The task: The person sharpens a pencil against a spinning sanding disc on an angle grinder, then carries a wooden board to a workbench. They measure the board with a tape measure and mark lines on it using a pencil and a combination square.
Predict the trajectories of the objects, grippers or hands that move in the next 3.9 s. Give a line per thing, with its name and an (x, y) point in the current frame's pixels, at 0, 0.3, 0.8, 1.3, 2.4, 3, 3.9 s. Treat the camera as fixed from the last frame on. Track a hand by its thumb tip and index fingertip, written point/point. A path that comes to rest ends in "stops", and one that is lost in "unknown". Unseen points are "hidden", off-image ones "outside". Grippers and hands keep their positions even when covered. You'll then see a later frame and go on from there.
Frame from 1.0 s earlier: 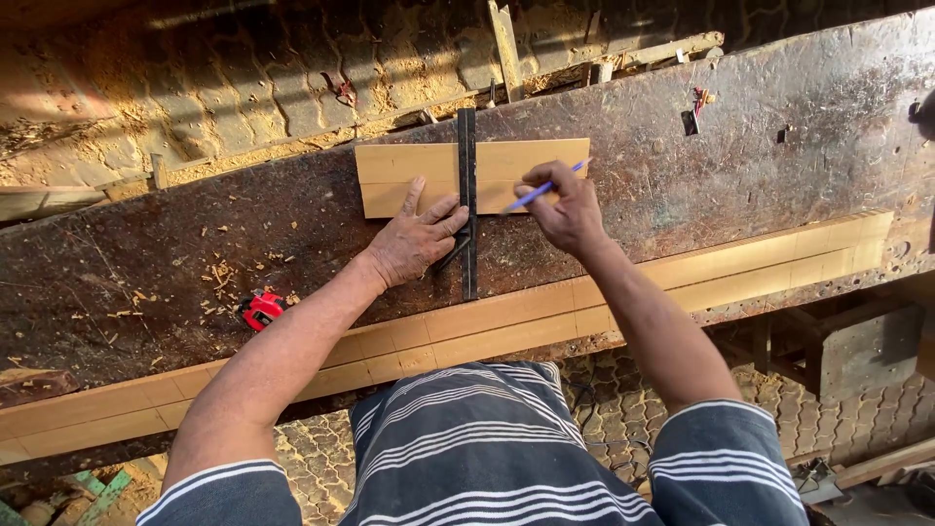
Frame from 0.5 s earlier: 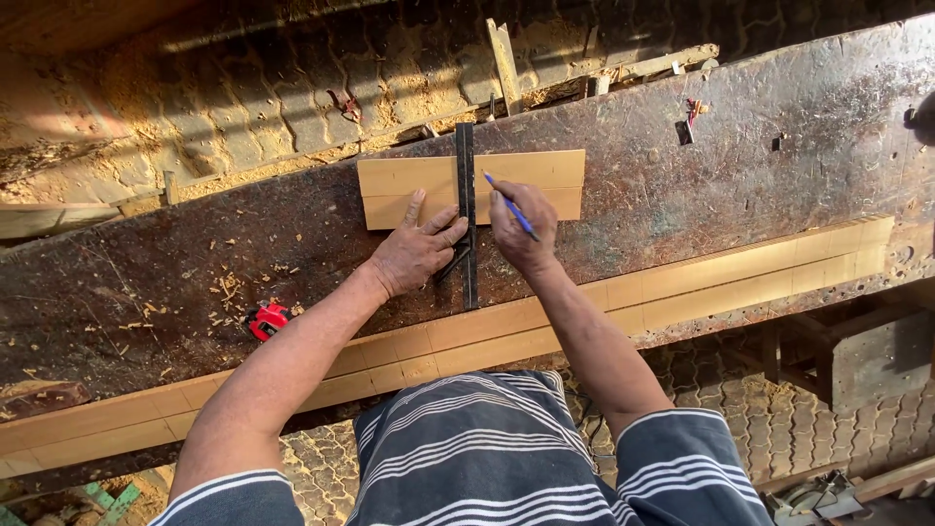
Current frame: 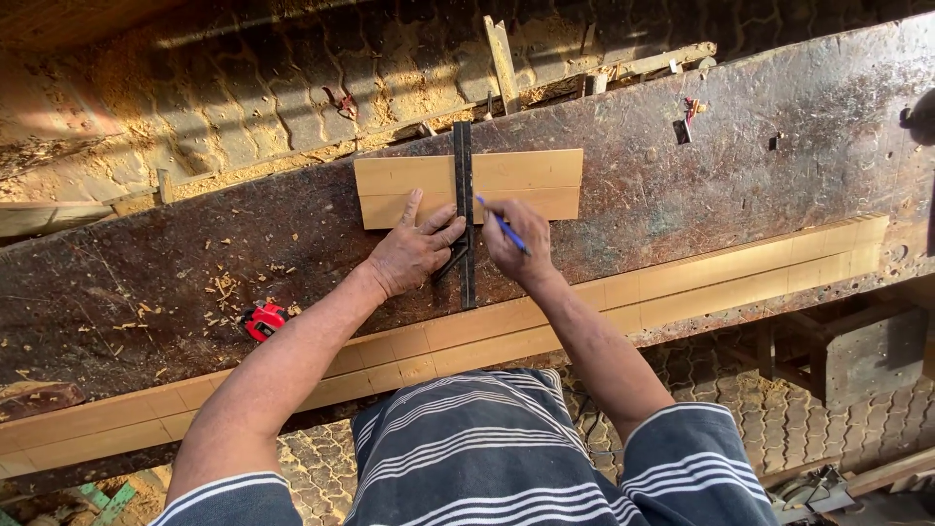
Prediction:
blue pencil: (503, 224) (548, 253) (581, 173) (577, 176) (528, 153) (569, 144) (567, 146)
black combination square: (465, 222) (464, 222) (495, 221) (498, 224) (459, 236) (532, 200) (541, 191)
left hand: (440, 260)/(441, 257) (437, 255)/(441, 254) (472, 261)/(474, 255) (460, 265)/(461, 267) (434, 276)/(429, 282) (504, 248)/(497, 245) (518, 237)/(514, 234)
right hand: (492, 214)/(491, 215) (532, 242)/(531, 231) (563, 201)/(567, 162) (556, 207)/(562, 163) (499, 183)/(502, 137) (554, 200)/(553, 133) (554, 197)/(551, 143)

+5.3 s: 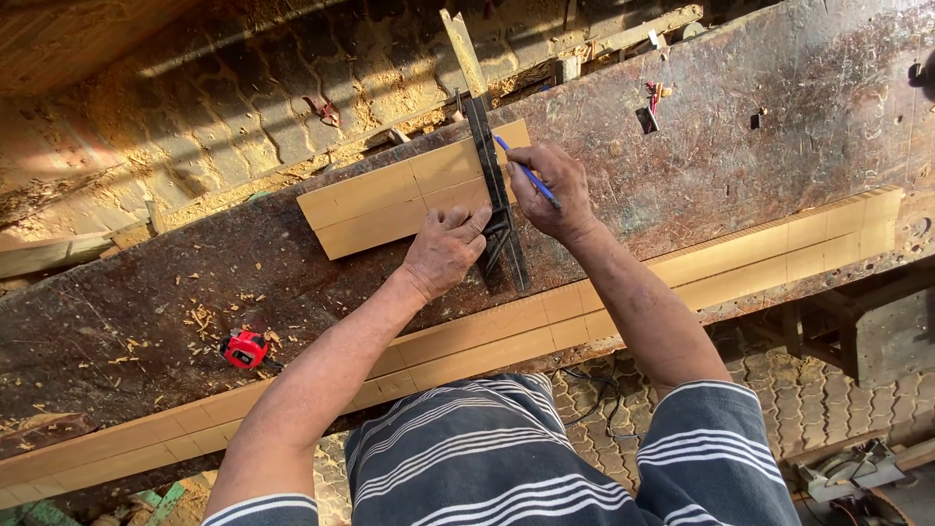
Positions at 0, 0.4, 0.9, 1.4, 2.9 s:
blue pencil: (526, 171) (556, 255) (439, 251) (363, 215) (436, 303)
black combination square: (498, 203) (494, 208) (362, 256) (349, 258) (347, 259)
left hand: (470, 249)/(469, 248) (478, 252)/(473, 254) (351, 301)/(344, 309) (327, 308)/(319, 309) (328, 303)/(322, 308)
right hand: (514, 164)/(512, 158) (541, 250)/(539, 247) (426, 244)/(418, 236) (348, 208)/(340, 200) (420, 300)/(414, 294)

